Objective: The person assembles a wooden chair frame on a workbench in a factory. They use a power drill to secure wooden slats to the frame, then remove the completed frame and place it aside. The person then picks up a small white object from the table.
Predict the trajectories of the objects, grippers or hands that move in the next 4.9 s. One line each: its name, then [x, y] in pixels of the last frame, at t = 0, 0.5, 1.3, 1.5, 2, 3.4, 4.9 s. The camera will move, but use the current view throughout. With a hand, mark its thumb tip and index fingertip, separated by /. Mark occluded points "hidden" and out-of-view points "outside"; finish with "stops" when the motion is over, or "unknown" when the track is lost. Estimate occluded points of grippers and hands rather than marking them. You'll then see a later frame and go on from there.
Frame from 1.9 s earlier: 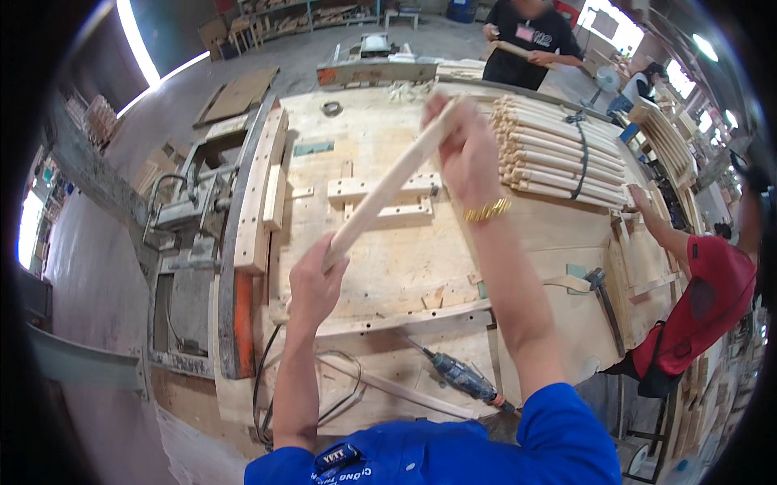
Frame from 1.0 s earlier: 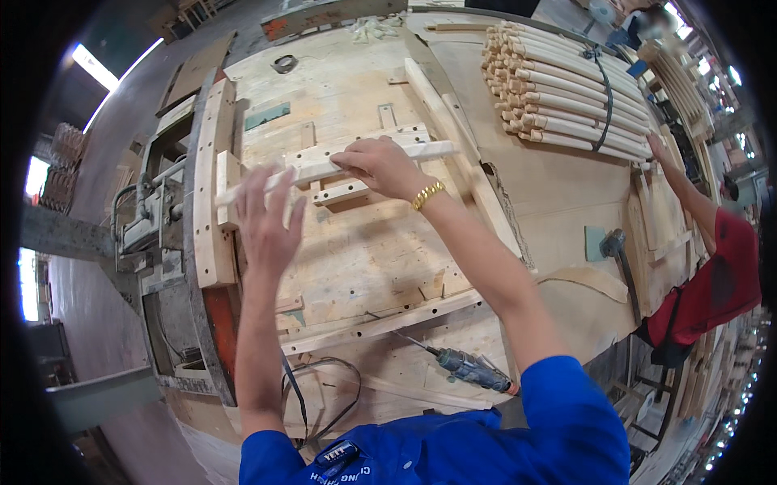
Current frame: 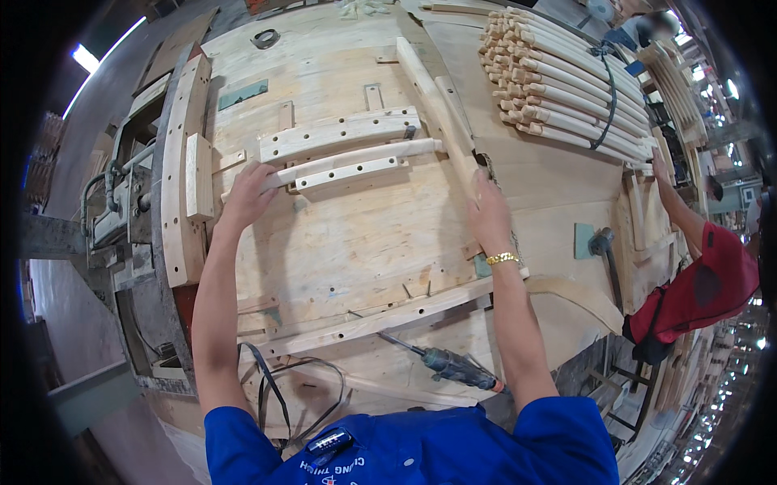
left hand: [273, 185]/[272, 171] [272, 190]/[273, 171] [280, 187]/[287, 163] [279, 188]/[285, 166] [311, 170]/[322, 155] [373, 149]/[372, 148] [375, 146]/[373, 151]
right hand: [472, 202]/[481, 171] [475, 208]/[485, 178] [477, 211]/[486, 179] [443, 187]/[449, 155] [368, 187]/[373, 155] [484, 205]/[486, 177] [483, 203]/[486, 176]

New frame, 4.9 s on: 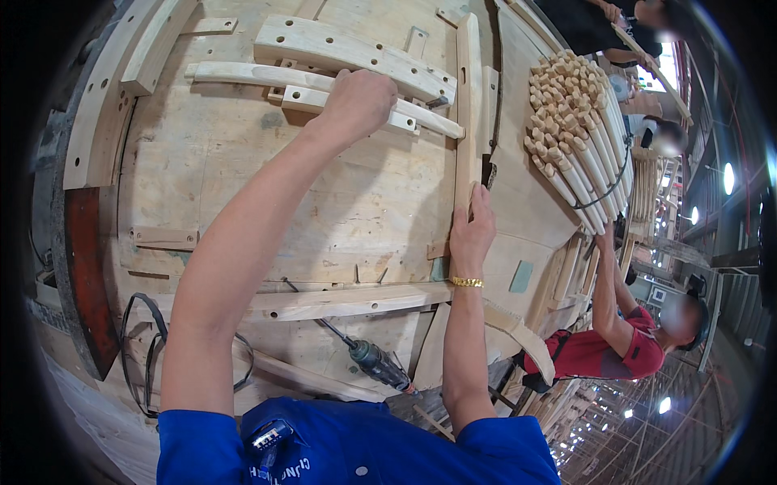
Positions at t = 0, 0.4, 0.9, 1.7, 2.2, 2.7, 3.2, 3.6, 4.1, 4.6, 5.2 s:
curved wooden slat: [330, 86] [340, 92] [422, 163] hidden hidden hidden hidden hidden hidden hidden hidden
left hand: [392, 97]/[385, 100] [396, 101]/[389, 106] [403, 418]/[421, 409] [363, 457]/[368, 455] [395, 432]/[394, 425] [442, 449]/[441, 445] [449, 472]/[449, 470] outside outside stops
right hand: [461, 209]/[477, 185] [460, 212]/[479, 191] [399, 358]/[384, 334] [244, 439]/[241, 436] [334, 480]/[331, 477] [419, 480]/[417, 476] outside outside outside outside outside

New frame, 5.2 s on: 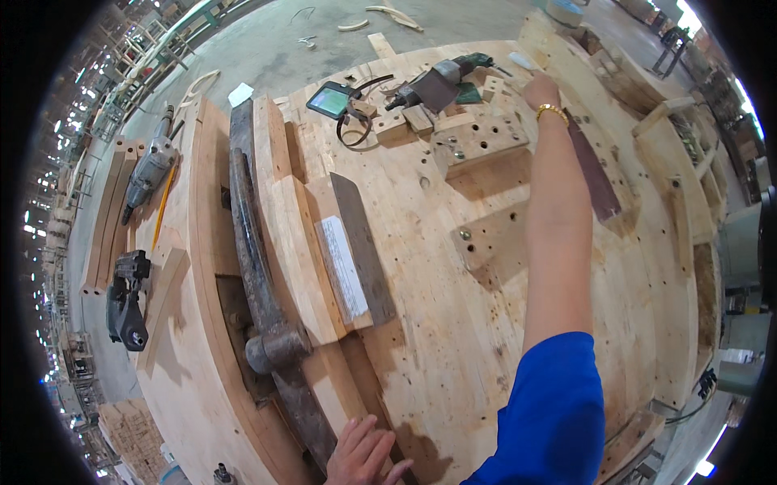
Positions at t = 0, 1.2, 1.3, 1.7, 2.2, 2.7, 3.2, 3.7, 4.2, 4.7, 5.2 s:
small white glue bottle: [520, 59] [520, 59] [520, 59] [517, 64] [529, 71] [360, 404] [370, 435] outside outside outside outside
dark brown sandpaper sheet: [435, 90] [435, 90] [435, 90] [435, 90] [435, 90] [429, 96] [383, 117] outside outside outside outside
left hand: [408, 456]/[394, 433] [390, 457]/[385, 440] [389, 456]/[385, 441] [355, 451]/[353, 435] [402, 453]/[394, 436] [392, 388]/[388, 379] [388, 417]/[382, 409] outside outside outside outside
right hand: [527, 79]/[528, 70] [523, 82]/[527, 73] [517, 88]/[520, 78] [503, 81]/[505, 71] [536, 72]/[541, 81] [427, 83]/[428, 79] [410, 100]/[413, 92] outside outside outside outside

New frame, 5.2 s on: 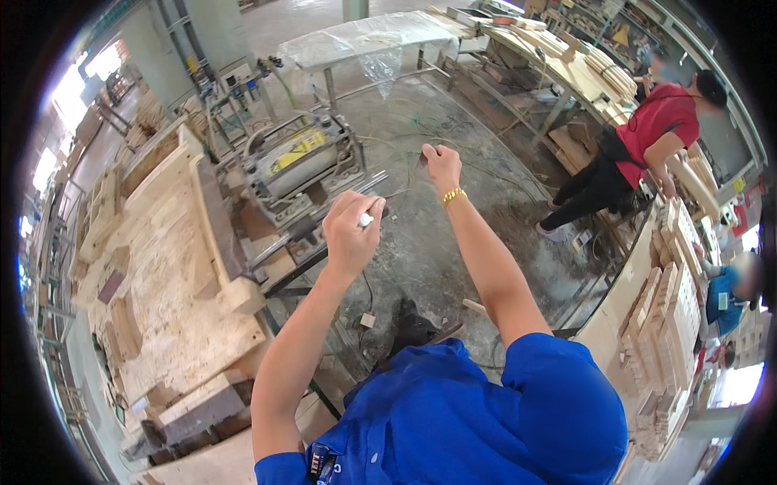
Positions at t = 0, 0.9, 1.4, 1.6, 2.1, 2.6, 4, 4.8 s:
small white glue bottle: [365, 219] [454, 107] [474, 48] [485, 38] [528, 28] [534, 43] stops
dark brown sandpaper sheet: [387, 169] [460, 120] [481, 57] [492, 45] [533, 33] [535, 48] [537, 41] [537, 41]
narrow torn sandpaper strip: [424, 156] [527, 120] [542, 98] [533, 83] [542, 47] [550, 39] [526, 25] [558, 48]
left hand: [379, 201]/[374, 201] [459, 110]/[456, 109] [479, 51]/[476, 48] [490, 41]/[488, 38] [530, 28]/[530, 27] [537, 43]/[537, 43] [524, 24]/[524, 25] [559, 46]/[559, 47]
right hand: [426, 145]/[430, 158] [526, 112]/[525, 113] [542, 94]/[542, 95] [532, 81]/[533, 81] [542, 47]/[541, 47] [552, 38]/[552, 40] [528, 25]/[527, 27] [558, 49]/[555, 49]

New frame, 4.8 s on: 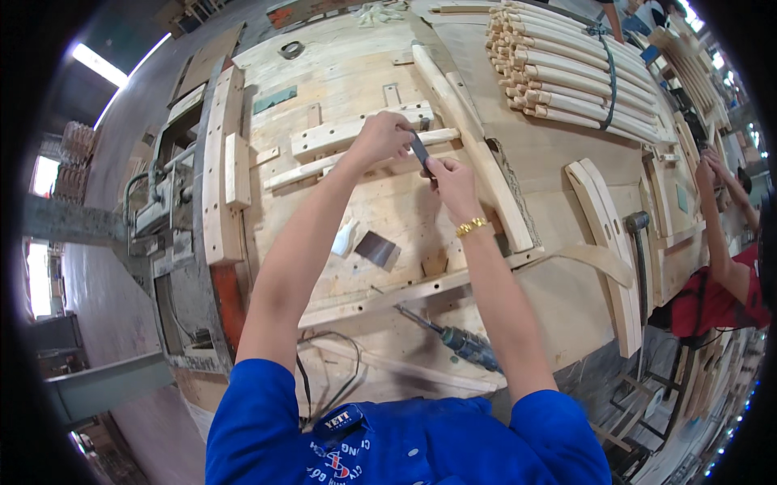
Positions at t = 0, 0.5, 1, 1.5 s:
narrow torn sandpaper strip: [420, 152] [416, 145] [430, 172] hidden
left hand: [413, 140]/[410, 139] [413, 129]/[411, 124] [422, 169]/[425, 164] [402, 305]/[395, 301]
right hand: [428, 162]/[423, 173] [422, 149]/[417, 156] [423, 173]/[427, 172] [395, 237]/[396, 253]

